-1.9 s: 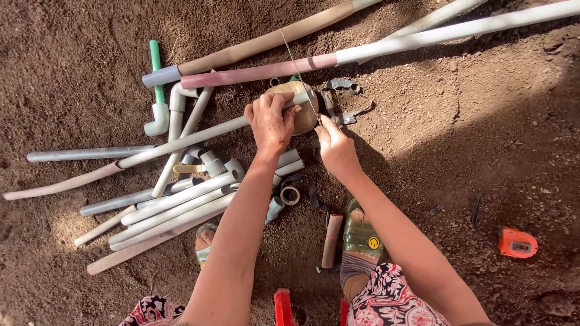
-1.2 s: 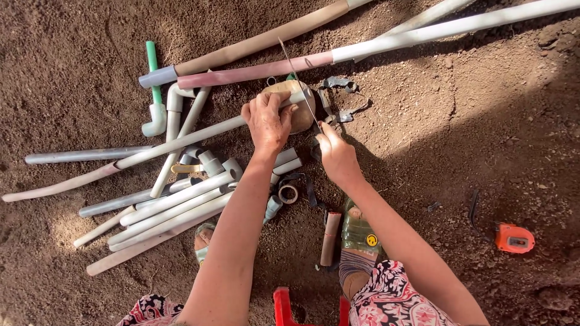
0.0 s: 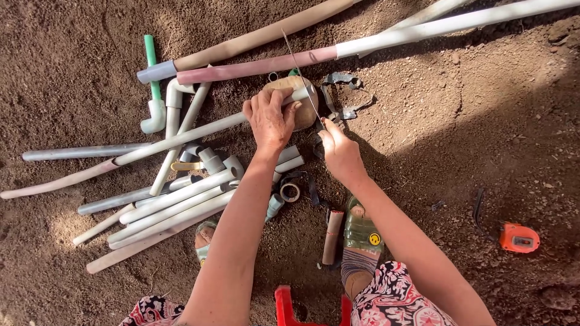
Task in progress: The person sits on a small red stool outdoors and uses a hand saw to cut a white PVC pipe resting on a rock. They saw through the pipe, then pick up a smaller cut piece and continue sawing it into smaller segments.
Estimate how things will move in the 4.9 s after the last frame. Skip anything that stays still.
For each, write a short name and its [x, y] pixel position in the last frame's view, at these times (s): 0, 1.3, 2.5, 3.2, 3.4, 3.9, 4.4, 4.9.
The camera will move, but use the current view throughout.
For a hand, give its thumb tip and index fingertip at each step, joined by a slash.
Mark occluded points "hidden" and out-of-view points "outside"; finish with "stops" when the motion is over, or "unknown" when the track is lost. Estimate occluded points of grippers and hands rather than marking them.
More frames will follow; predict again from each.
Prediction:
thin-bladed hand saw: [304, 82] [317, 118] [304, 81] [304, 87] [306, 89] [304, 90] [306, 87] [318, 121]
left hand: [300, 104]/[288, 93] [301, 103]/[289, 93] [287, 112]/[282, 94] [261, 110]/[258, 111] [261, 109]/[258, 111] stops
right hand: [321, 131]/[323, 120] [329, 157]/[331, 144] [317, 133]/[321, 122] [317, 137]/[321, 127] [322, 137]/[325, 128] [320, 137]/[325, 129] [318, 134]/[324, 128] [330, 164]/[334, 155]

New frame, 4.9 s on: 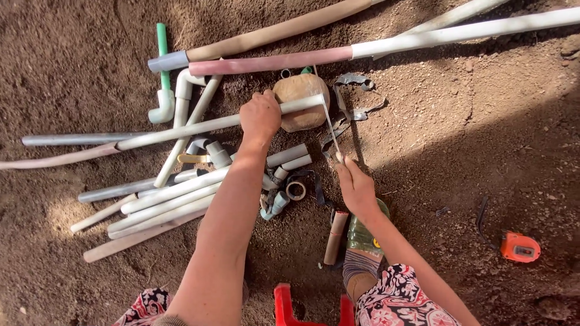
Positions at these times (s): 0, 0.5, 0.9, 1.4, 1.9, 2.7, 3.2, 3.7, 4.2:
thin-bladed hand saw: [329, 121] [316, 88] [328, 121] [320, 96] [323, 98] [327, 116] [328, 120] [327, 114] [327, 111]
right hand: [339, 165]/[342, 156] [333, 139]/[338, 129] [339, 161]/[340, 148] [335, 146]/[337, 134] [330, 146]/[333, 137] [335, 157]/[340, 149] [335, 160]/[337, 153] [333, 153]/[336, 145] [336, 154]/[338, 143]

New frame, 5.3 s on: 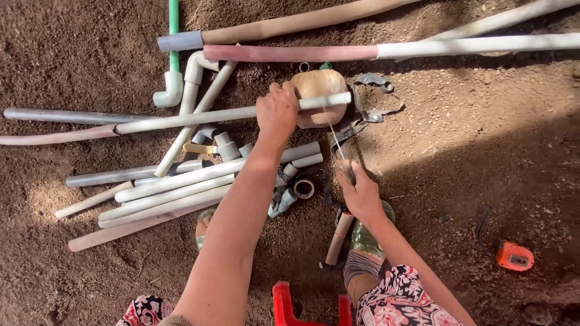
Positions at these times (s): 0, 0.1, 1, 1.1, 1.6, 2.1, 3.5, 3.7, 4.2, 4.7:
thin-bladed hand saw: [333, 133] [346, 127] [343, 95] [342, 80] [344, 89] [344, 92] [346, 106] [346, 111] [342, 85] [345, 101]
right hand: [341, 170]/[355, 161] [353, 166]/[361, 150] [356, 147]/[354, 137] [352, 136]/[351, 126] [357, 141]/[353, 133] [357, 142]/[354, 133] [356, 153]/[355, 142] [354, 159]/[355, 147] [353, 138]/[351, 129] [357, 147]/[355, 139]

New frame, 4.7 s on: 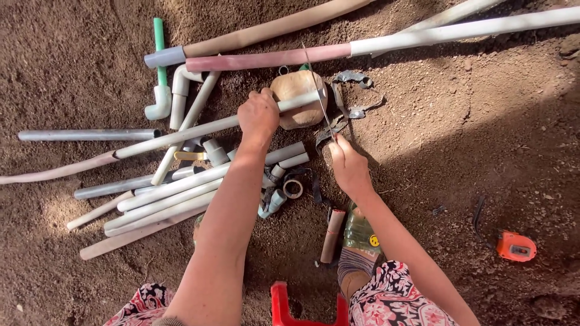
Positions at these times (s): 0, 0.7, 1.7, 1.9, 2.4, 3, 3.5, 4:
thin-bladed hand saw: [320, 98] [316, 81] [323, 98] [323, 99] [324, 99] [325, 108] [318, 81] [325, 107]
right hand: [334, 142]/[336, 134] [333, 132]/[334, 126] [329, 147]/[331, 135] [326, 144]/[330, 134] [330, 144]/[331, 135] [331, 152]/[332, 142] [328, 134]/[329, 129] [332, 148]/[327, 148]

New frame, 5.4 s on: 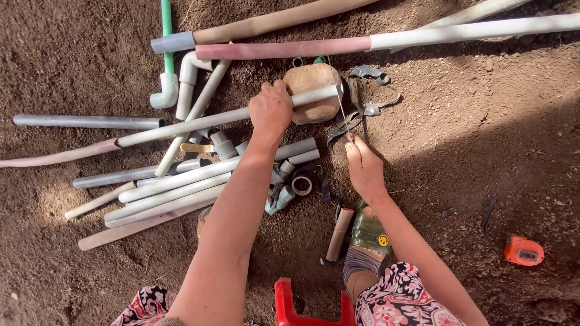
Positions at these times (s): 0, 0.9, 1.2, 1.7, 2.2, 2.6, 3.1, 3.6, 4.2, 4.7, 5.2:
thin-bladed hand saw: [340, 101] [341, 97] [344, 102] [343, 96] [339, 106] [339, 104] [341, 110] [342, 110] [335, 76] [335, 76] [338, 92]
right hand: [350, 144]/[349, 136] [341, 142]/[342, 134] [337, 147]/[339, 141] [338, 147]/[335, 147] [342, 154]/[339, 161] [337, 146]/[340, 148] [342, 153]/[342, 155] [353, 151]/[351, 136] [347, 130]/[347, 115] [347, 131]/[347, 117] [348, 145]/[348, 129]

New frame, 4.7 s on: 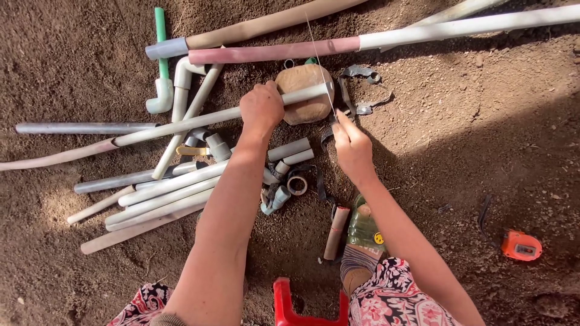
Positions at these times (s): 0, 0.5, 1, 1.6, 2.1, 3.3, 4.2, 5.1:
thin-bladed hand saw: [324, 76] [327, 92] [325, 85] [323, 71] [328, 104] [331, 81] [321, 76] [331, 102]
right hand: [337, 130]/[337, 117] [338, 144]/[339, 128] [339, 140]/[338, 126] [332, 129]/[337, 116] [333, 157]/[340, 142] [334, 138]/[341, 124] [332, 134]/[338, 121] [334, 147]/[338, 133]

